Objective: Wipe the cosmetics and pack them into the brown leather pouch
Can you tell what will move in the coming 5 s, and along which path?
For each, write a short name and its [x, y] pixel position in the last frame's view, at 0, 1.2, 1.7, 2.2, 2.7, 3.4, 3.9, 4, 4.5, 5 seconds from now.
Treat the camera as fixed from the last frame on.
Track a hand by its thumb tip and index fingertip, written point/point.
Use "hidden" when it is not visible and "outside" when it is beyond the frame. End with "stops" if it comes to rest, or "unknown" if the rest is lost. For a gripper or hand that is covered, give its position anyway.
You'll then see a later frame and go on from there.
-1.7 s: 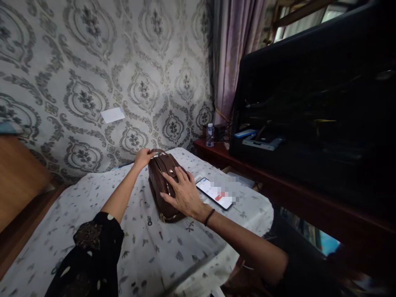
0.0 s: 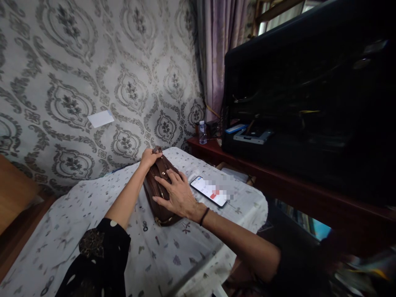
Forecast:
left hand: [161, 154]/[159, 157] [150, 160]/[147, 165] [162, 159]/[161, 157] [162, 155]/[160, 157] [162, 156]/[161, 160] [149, 160]/[144, 166] [151, 163]/[147, 171] [152, 163]/[148, 170] [166, 158]/[164, 159] [166, 157]/[164, 160]
right hand: [153, 198]/[156, 178] [153, 197]/[157, 177] [158, 198]/[164, 175] [157, 197]/[163, 178] [158, 198]/[164, 177] [162, 197]/[164, 178] [163, 195]/[164, 177] [163, 196]/[165, 177] [171, 200]/[174, 181] [169, 199]/[174, 178]

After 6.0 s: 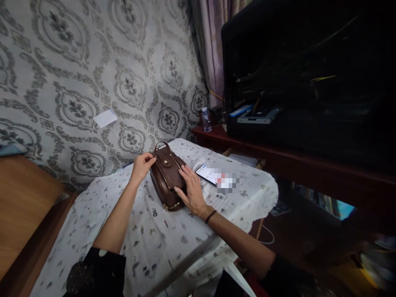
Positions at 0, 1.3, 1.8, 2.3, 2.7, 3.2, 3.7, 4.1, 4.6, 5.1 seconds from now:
left hand: [156, 158]/[153, 161] [158, 171]/[159, 162] [171, 153]/[172, 154] [171, 151]/[168, 157] [176, 154]/[171, 160] [161, 162]/[162, 160] [158, 167]/[159, 161] [155, 162]/[157, 164] [155, 163]/[156, 167] [161, 174]/[161, 169]

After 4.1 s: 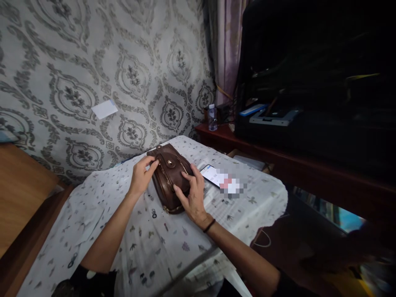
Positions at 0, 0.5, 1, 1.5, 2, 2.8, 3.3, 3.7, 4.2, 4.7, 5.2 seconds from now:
left hand: [158, 161]/[159, 163] [158, 161]/[159, 166] [164, 175]/[164, 169] [176, 175]/[176, 158] [178, 152]/[177, 159] [178, 154]/[177, 156] [168, 182]/[165, 161] [171, 180]/[171, 163] [179, 158]/[180, 159] [179, 161]/[180, 161] [179, 156]/[175, 159]
right hand: [176, 185]/[181, 174] [176, 185]/[181, 173] [177, 186]/[181, 175] [177, 186]/[184, 171] [178, 186]/[180, 175] [182, 185]/[180, 173] [182, 185]/[180, 176] [180, 185]/[179, 176] [178, 184]/[195, 167] stops

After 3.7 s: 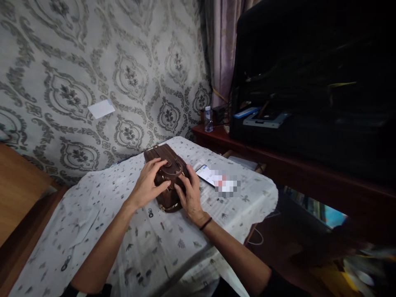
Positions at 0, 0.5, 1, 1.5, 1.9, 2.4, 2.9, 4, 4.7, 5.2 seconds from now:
left hand: [168, 180]/[168, 162] [176, 158]/[177, 159] [176, 161]/[177, 161] [176, 156]/[172, 159] [180, 162]/[178, 165] [167, 163]/[167, 159] [158, 164]/[155, 170] [157, 165]/[157, 169] [166, 169]/[166, 166] [178, 160]/[176, 163]
right hand: [177, 184]/[176, 175] [175, 184]/[191, 167] [180, 182]/[190, 167] [178, 181]/[189, 167] [179, 181]/[189, 166] [181, 180]/[189, 167] [178, 183]/[168, 178] [174, 189]/[165, 181] [174, 189]/[179, 173] [181, 181]/[191, 168]

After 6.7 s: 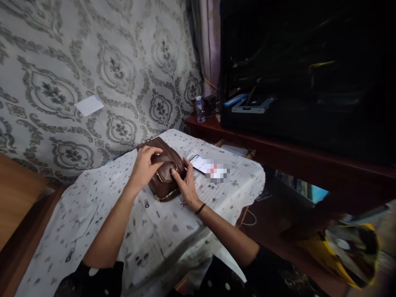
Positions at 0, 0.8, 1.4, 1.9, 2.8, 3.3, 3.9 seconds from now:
left hand: [161, 160]/[163, 154] [150, 164]/[152, 166] [159, 168]/[158, 161] [170, 171]/[161, 158] [171, 171]/[160, 158] [171, 171]/[161, 158] [153, 164]/[154, 165]
right hand: [172, 171]/[182, 159] [162, 177]/[180, 158] [174, 171]/[179, 159] [175, 169]/[176, 157] [173, 154]/[171, 159] [175, 159]/[177, 168] [168, 172]/[181, 153]

